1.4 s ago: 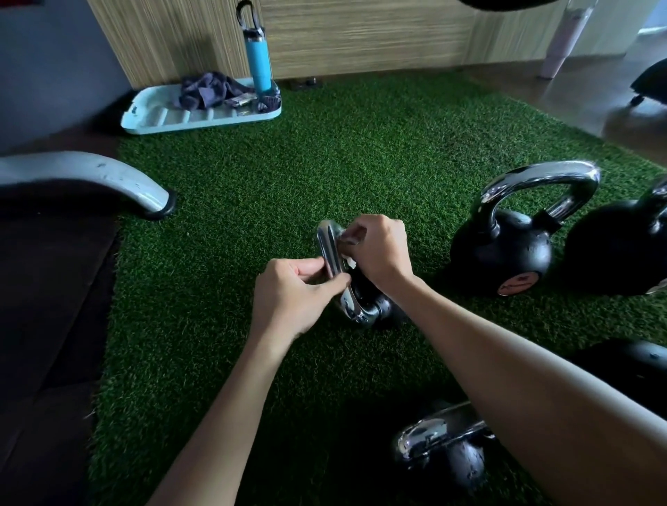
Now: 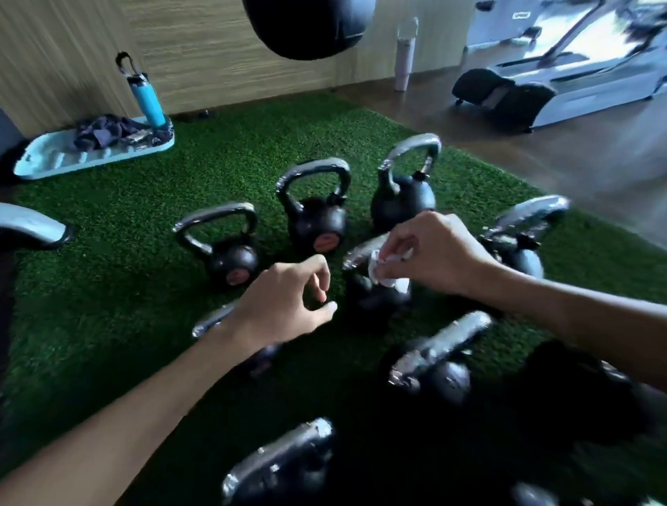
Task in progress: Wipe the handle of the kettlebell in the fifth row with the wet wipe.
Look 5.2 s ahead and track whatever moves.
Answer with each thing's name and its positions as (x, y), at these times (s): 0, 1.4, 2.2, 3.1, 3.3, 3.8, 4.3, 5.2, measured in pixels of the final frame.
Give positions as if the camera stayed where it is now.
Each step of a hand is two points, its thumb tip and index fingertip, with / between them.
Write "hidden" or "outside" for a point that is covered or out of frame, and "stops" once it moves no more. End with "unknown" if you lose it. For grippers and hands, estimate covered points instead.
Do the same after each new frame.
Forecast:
white wet wipe: (388, 269) outside outside outside outside outside outside (626, 481)
left hand: (337, 311)/(322, 292) outside outside outside outside outside outside (627, 470)/(615, 459)
right hand: (379, 273)/(384, 263) outside outside outside outside outside outside outside/(656, 465)

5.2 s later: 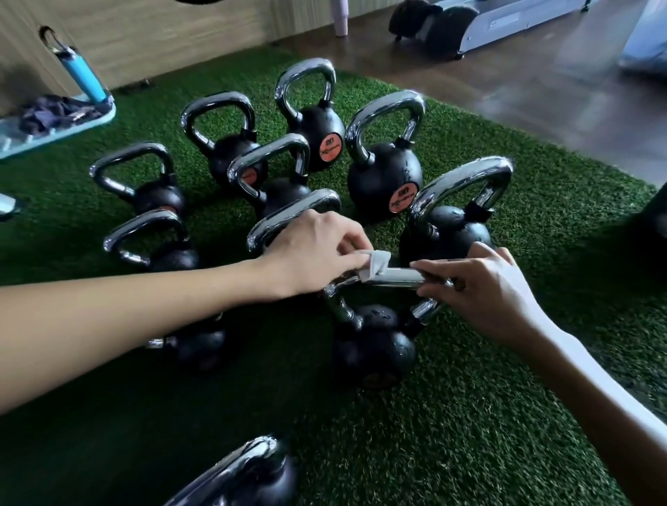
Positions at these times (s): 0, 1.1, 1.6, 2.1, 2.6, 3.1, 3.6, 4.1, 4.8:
white wet wipe: (375, 265) (343, 282) (316, 280) (304, 298) (355, 311) (405, 341) (396, 360) (370, 333) (384, 313)
black kettlebell with chrome handle: (377, 327) (377, 315) (364, 319) (348, 331) (358, 334) (358, 328) (356, 329) (355, 334) (359, 338)
left hand: (373, 255)/(371, 253) (339, 280)/(338, 275) (317, 271)/(318, 274) (308, 293)/(303, 296) (353, 315)/(350, 314) (408, 347)/(401, 342) (397, 358)/(392, 348) (368, 341)/(364, 337) (331, 286)/(320, 294)
right hand: (419, 288)/(413, 259) (426, 291)/(427, 261) (394, 303)/(401, 274) (361, 313)/(370, 286) (390, 316)/(377, 301) (388, 309)/(377, 303) (372, 317)/(366, 305) (381, 343)/(369, 309) (387, 315)/(384, 301)

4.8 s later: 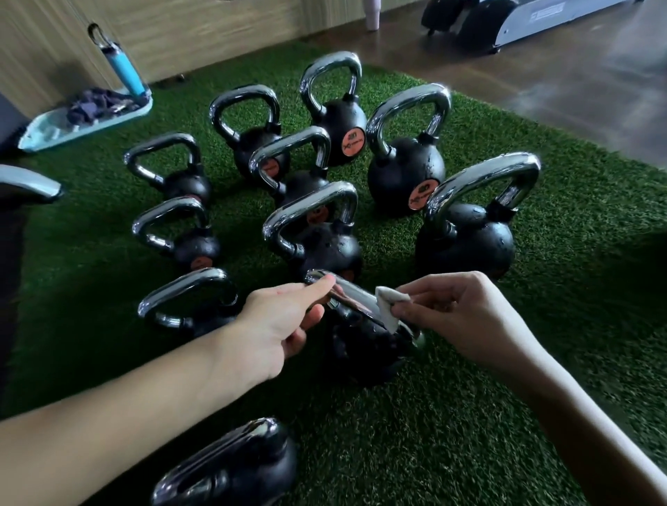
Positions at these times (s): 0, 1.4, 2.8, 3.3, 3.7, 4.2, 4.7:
white wet wipe: (390, 307) (300, 289) (335, 368) (313, 346) (308, 323) (306, 294) (310, 300)
black kettlebell with chrome handle: (365, 331) (342, 347) (329, 344) (325, 347) (329, 348) (328, 349) (323, 347)
left hand: (339, 277)/(329, 284) (291, 310)/(287, 295) (276, 306)/(279, 292) stops
right hand: (393, 308)/(391, 294) (301, 292)/(292, 278) (335, 368)/(321, 359) (309, 360)/(302, 350) (300, 336)/(299, 333) (295, 300)/(296, 296) (296, 300)/(304, 301)

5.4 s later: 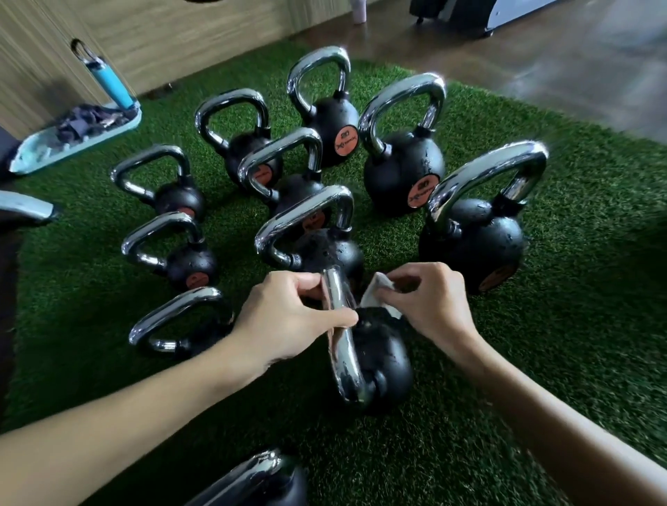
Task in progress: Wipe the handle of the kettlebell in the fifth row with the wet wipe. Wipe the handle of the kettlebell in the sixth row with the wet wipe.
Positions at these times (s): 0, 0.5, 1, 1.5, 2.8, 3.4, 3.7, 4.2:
white wet wipe: (379, 293) (431, 265) (376, 234) (291, 203) (318, 187) (338, 206) (347, 208) (291, 172)
black kettlebell with chrome handle: (364, 346) (370, 360) (384, 349) stops
black kettlebell with chrome handle: (318, 240) (318, 240) (318, 240) (304, 248) (311, 226) (307, 234) stops
left hand: (361, 314)/(340, 287) (364, 347)/(390, 286) (301, 262)/(277, 242) (285, 216)/(277, 211) (309, 211)/(306, 191) (279, 229)/(274, 218) (285, 220)/(281, 209) (266, 175)/(268, 156)
right hand: (376, 286)/(385, 283) (429, 259)/(435, 253) (372, 231)/(379, 224) (281, 203)/(284, 203) (328, 181)/(316, 180) (335, 209)/(330, 195) (343, 205)/(340, 202) (298, 161)/(301, 172)

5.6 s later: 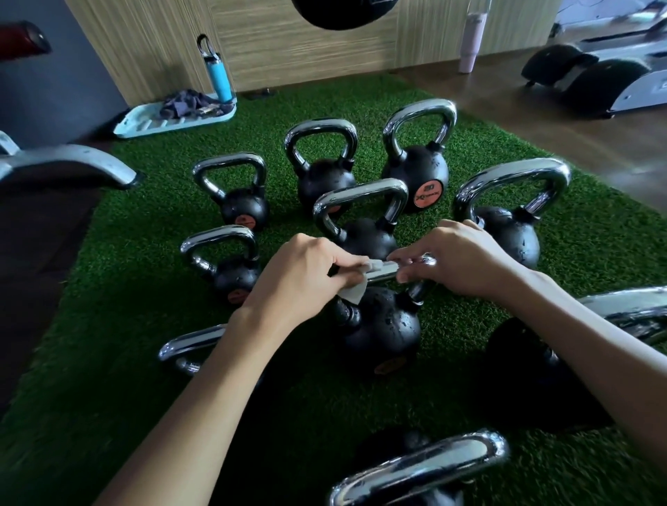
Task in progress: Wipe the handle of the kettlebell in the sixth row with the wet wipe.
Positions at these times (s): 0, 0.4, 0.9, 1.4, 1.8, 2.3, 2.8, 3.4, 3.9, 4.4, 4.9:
white wet wipe: (360, 282) (326, 293) (339, 305) (320, 295) (324, 294) (335, 283) (412, 292) (416, 315) (410, 297) (431, 264) (414, 320)
black kettlebell with chrome handle: (379, 317) (380, 314) (386, 311) (366, 310) (366, 313) (377, 311) (381, 301) (379, 299) (382, 310) (372, 311) (379, 309)
left hand: (365, 275)/(370, 251) (327, 289)/(323, 274) (336, 298)/(332, 289) (319, 290)/(314, 293) (324, 288)/(313, 291) (335, 275)/(324, 281) (408, 289)/(394, 289) (423, 308)/(407, 300) (410, 302)/(406, 288) (338, 277)/(313, 273) (391, 254)/(366, 240)
right hand: (393, 273)/(386, 252) (394, 267)/(388, 247) (408, 260)/(407, 245) (373, 260)/(397, 260) (371, 272)/(384, 256) (410, 272)/(407, 268) (422, 276)/(419, 269) (424, 276)/(421, 269) (415, 303)/(402, 270) (425, 252)/(426, 268) (415, 312)/(408, 310)

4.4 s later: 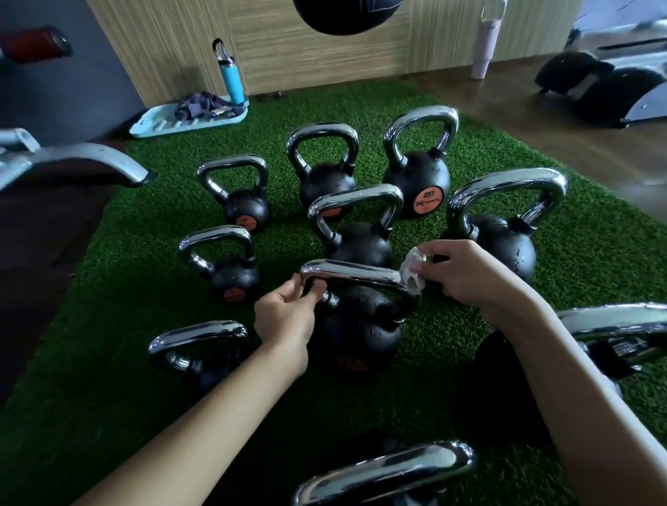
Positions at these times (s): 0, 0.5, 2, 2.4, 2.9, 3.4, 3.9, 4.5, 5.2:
white wet wipe: (414, 270) (392, 325) (308, 286) (310, 322) (328, 356) (330, 348) (326, 355) (312, 316) (311, 302)
black kettlebell with chrome handle: (356, 315) (363, 313) (327, 326) (325, 323) (325, 315) (324, 317) (320, 318) stops
left hand: (324, 280)/(302, 275) (375, 259)/(355, 244) (296, 306)/(292, 263) (299, 296)/(292, 256) (303, 289)/(297, 254) (305, 291)/(299, 255) (300, 296)/(294, 259) stops
right hand: (408, 258)/(409, 274) (393, 317)/(388, 315) (301, 279)/(300, 268) (298, 320)/(301, 306) (318, 361)/(318, 342) (324, 348)/(312, 345) (320, 356)/(308, 347) (302, 321)/(301, 318) (303, 293)/(313, 290)

